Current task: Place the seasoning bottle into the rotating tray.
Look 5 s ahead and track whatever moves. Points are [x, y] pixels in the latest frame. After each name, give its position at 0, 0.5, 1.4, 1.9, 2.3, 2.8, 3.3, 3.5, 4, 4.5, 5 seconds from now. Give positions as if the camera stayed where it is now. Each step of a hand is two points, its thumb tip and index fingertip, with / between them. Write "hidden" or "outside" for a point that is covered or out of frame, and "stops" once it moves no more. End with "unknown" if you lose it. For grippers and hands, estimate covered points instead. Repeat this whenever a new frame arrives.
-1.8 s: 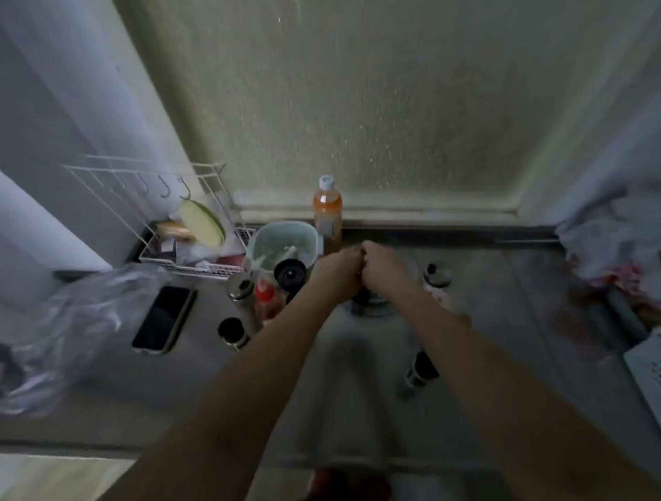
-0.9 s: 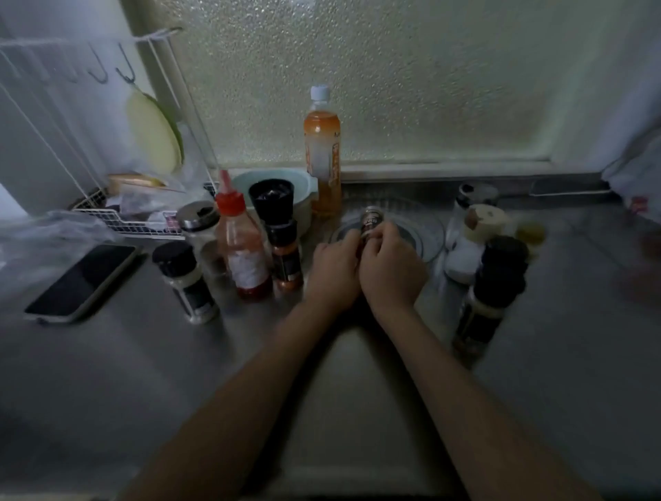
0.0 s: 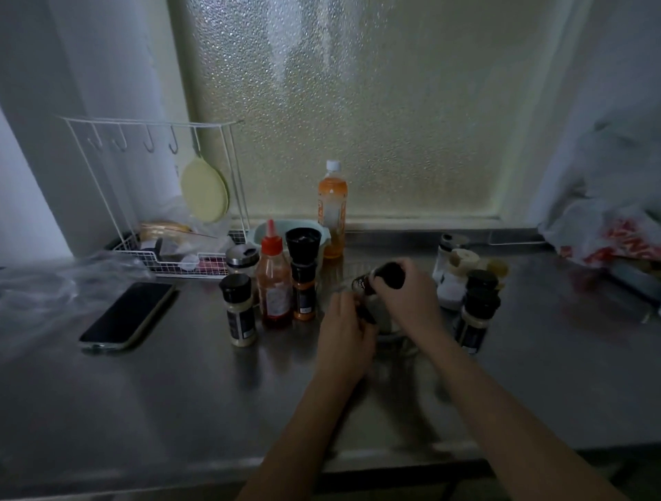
black-capped spice jar with dark red label: [378, 279] [382, 275] [391, 274] [395, 267] stops
black-capped jar of pale seasoning: [474, 323] [474, 323] [454, 283] [397, 288] stops
black-capped spice jar with black label: [480, 283] [480, 283] hidden hidden [476, 291] [418, 277] [412, 283] stops
black-capped jar of orange spice: [304, 292] [304, 292] [304, 292] [304, 292] [314, 274] [344, 268] [357, 266] [370, 261] stops
black-capped jar of pale seasoning: [240, 310] [240, 310] [240, 310] [240, 310] [240, 310] [240, 310] [240, 310] [240, 310] [240, 310] [337, 278] [352, 291]
small dark bottle with yellow cap: [496, 275] [496, 275] [496, 275] [496, 275] [496, 275] [496, 275] [492, 284] [503, 270] [424, 271] [426, 247] [426, 247]
left hand: [367, 321]/[363, 306] [373, 290]/[357, 278] [380, 292]/[365, 279] [355, 288]/[339, 262] [326, 282]/[298, 254] [350, 271]/[317, 240] [339, 281]/[314, 243] [312, 283]/[305, 259] [261, 270]/[214, 272] [359, 271]/[334, 238] [368, 275]/[352, 255]
right hand: [373, 272]/[390, 264] [378, 276]/[386, 249] [441, 276]/[448, 260] [439, 272]/[457, 253] [460, 287]/[491, 273] [411, 279]/[417, 253] [477, 284]/[506, 273] [482, 270]/[506, 262] [419, 276]/[425, 263] [441, 271]/[451, 254] [438, 277]/[463, 268]

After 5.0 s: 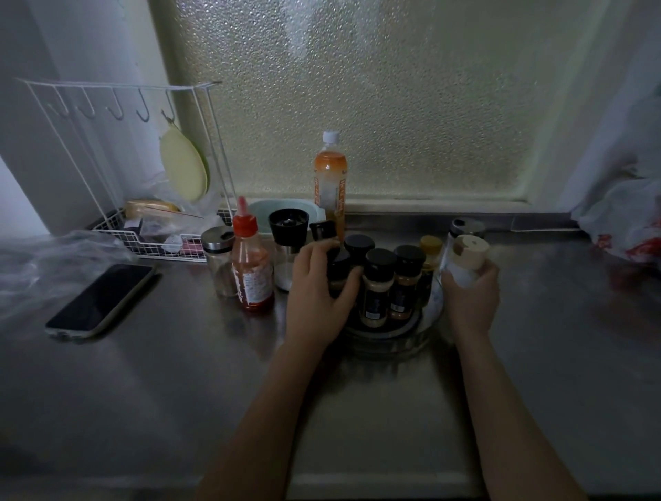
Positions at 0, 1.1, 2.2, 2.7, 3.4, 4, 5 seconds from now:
black-capped jar of orange spice: [323, 233] hidden hidden hidden [362, 229] [346, 243] [351, 239]
salt shaker with cream cap: [465, 264] [414, 277] [403, 288] stops
steel-lidded glass jar of white seasoning: [464, 230] [464, 230] [456, 245] [473, 244] [441, 241] [417, 249] [420, 252]
left hand: [356, 267]/[339, 243] [332, 264]/[336, 251] [355, 267]/[352, 260] [354, 265]/[355, 265] [354, 270]/[353, 252] [356, 267]/[353, 243] [346, 248]/[358, 243]
right hand: [445, 269]/[475, 259] [405, 277]/[414, 261] [438, 252]/[461, 250] [446, 257]/[476, 244] [422, 258]/[440, 242] [416, 266]/[421, 254] [423, 270]/[416, 271]

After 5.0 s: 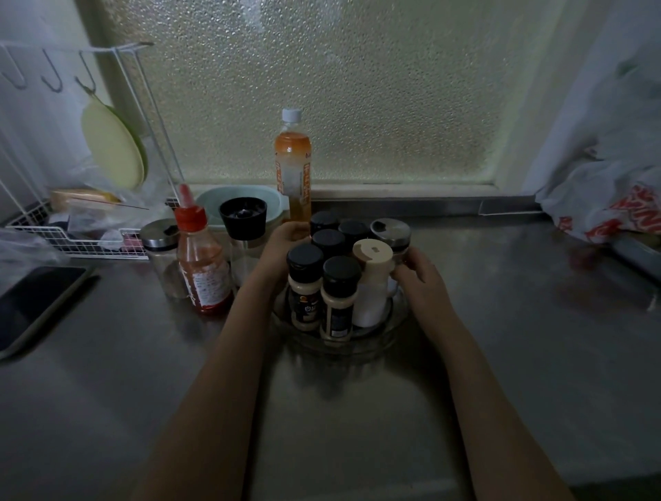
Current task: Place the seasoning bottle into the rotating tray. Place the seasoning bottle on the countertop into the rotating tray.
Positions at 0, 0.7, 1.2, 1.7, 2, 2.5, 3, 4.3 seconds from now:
small dark bottle with yellow cap: hidden [358, 208] [330, 218] stops
red sauce squeeze bottle: [202, 262] [202, 262] [202, 262] [203, 253] [210, 249] [220, 250] [219, 242] [283, 237]
glass salt grinder with black top: [247, 240] [247, 240] [247, 240] [247, 240] [247, 240] [247, 240] [247, 240] [414, 209]
left hand: [312, 239]/[325, 234] [305, 199]/[340, 215] [251, 222]/[257, 207] [229, 252]/[176, 236] [233, 258]/[190, 244] [242, 258]/[204, 242] [246, 248]/[201, 232] [298, 257]/[278, 224]
right hand: [394, 262]/[387, 262] [392, 261]/[385, 263] [399, 251]/[391, 234] [349, 194]/[353, 193] [326, 220]/[337, 228] [321, 215]/[322, 213] [231, 203]/[234, 171] [404, 133]/[415, 126]

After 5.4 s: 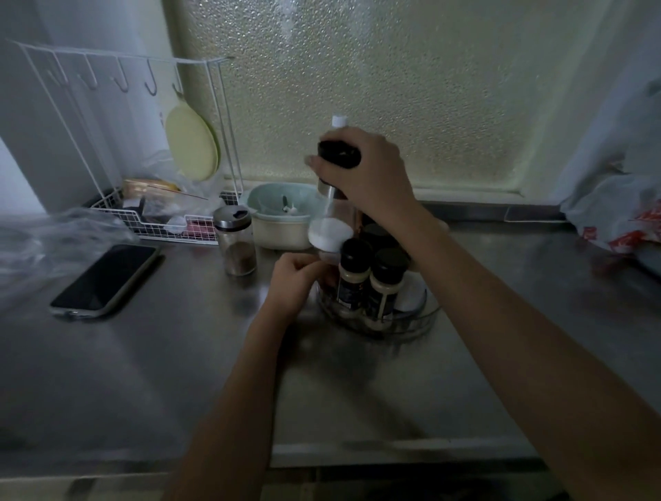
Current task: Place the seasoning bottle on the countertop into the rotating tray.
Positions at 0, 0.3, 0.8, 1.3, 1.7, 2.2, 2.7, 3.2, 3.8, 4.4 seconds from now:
salt shaker with cream cap: [411, 289] [411, 289] [411, 289] [411, 289] [411, 289] [411, 289] [411, 289] [411, 289] [415, 283] [408, 227]
red sauce squeeze bottle: hidden hidden [352, 174] [347, 196] [347, 198] [363, 198] stops
glass salt grinder with black top: [335, 196] [334, 232] [335, 249] [352, 242] stops
steel-lidded glass jar of brown spice: [237, 241] [237, 241] [237, 241] [237, 241] [236, 238] [275, 209] [394, 202] [471, 255] [466, 275] [446, 268]
left hand: [332, 265]/[335, 278] [298, 255]/[306, 266] [331, 270]/[328, 253] [265, 246]/[241, 236] [262, 249]/[211, 237] [300, 216]/[268, 211] [384, 241]/[333, 196] [420, 296]/[388, 231] [434, 254]/[414, 221] [411, 201]/[387, 173]
right hand: [304, 156]/[320, 142] [306, 208]/[317, 188] [316, 240]/[305, 217] [331, 189]/[341, 174] [335, 178]/[349, 172] [368, 174]/[358, 173] [369, 184]/[389, 162] [449, 237]/[470, 220] [440, 262]/[465, 246] [421, 264]/[449, 241]

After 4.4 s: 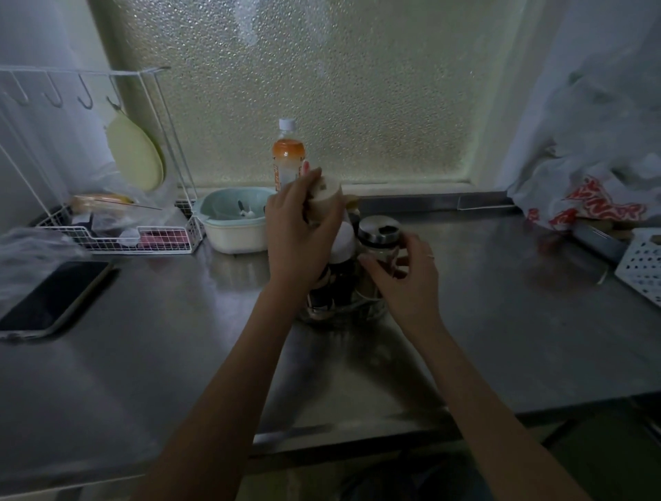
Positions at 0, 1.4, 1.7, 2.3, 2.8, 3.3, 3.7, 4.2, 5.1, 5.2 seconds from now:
small dark bottle with yellow cap: [352, 208] [352, 208] [352, 208] [352, 208] [308, 184] [292, 187] [286, 187] [282, 185] hidden hidden
salt shaker with cream cap: [332, 219] [394, 159] [377, 175] [348, 210] hidden hidden hidden hidden [321, 209] [321, 209]
red sauce squeeze bottle: [306, 169] [306, 169] [306, 169] [306, 169] [306, 169] [306, 169] [306, 169] [284, 203] [255, 201] [265, 201]
steel-lidded glass jar of brown spice: [376, 255] [361, 244] stops
clear round rotating tray: [344, 292] [344, 292] [344, 292] [344, 292] [339, 290] [337, 286] [336, 286] stops
left hand: [341, 196]/[320, 170] [294, 198]/[296, 183] [277, 216]/[268, 198] [274, 228]/[285, 234] [272, 229]/[283, 239] [273, 228]/[299, 231] [277, 224]/[303, 226] [293, 244]/[291, 233] [275, 216]/[267, 202] [286, 220]/[275, 197]
right hand: [361, 254]/[386, 231] [378, 165]/[402, 148] [364, 177]/[388, 158] [335, 200]/[349, 222] [319, 211]/[314, 205] [311, 200]/[311, 200] [314, 193]/[303, 198] [309, 214]/[302, 197] [278, 193]/[275, 177] [270, 199]/[261, 175]

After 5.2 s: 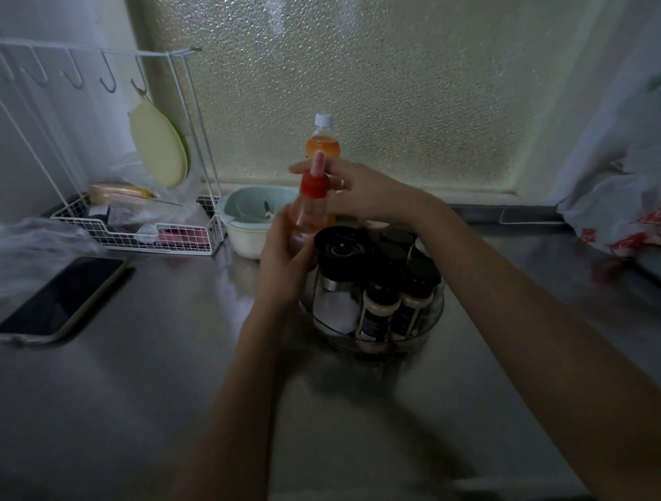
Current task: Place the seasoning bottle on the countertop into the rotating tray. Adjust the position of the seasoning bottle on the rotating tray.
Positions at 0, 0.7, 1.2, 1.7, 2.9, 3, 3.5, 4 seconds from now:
small dark bottle with yellow cap: hidden hidden [291, 237] [314, 238] [316, 264] [318, 264] [322, 260] [335, 278]
red sauce squeeze bottle: [310, 215] [334, 205] [325, 224] [335, 233] stops
glass salt grinder with black top: [339, 280] [339, 280] [339, 280] [339, 280] [339, 280] [339, 280] [378, 261] [556, 195]
left hand: [322, 231]/[312, 205] [335, 276]/[337, 258] [306, 242]/[307, 229] [336, 260]/[327, 235] [336, 265]/[331, 258] [336, 262]/[326, 259] [337, 256]/[332, 250] [367, 261]/[313, 245]
right hand: [306, 207]/[297, 177] [331, 183]/[330, 167] [324, 217]/[313, 200] [354, 193]/[352, 169] [437, 227]/[437, 205] [372, 259]/[391, 214] [350, 240]/[398, 176] [549, 159]/[637, 139]

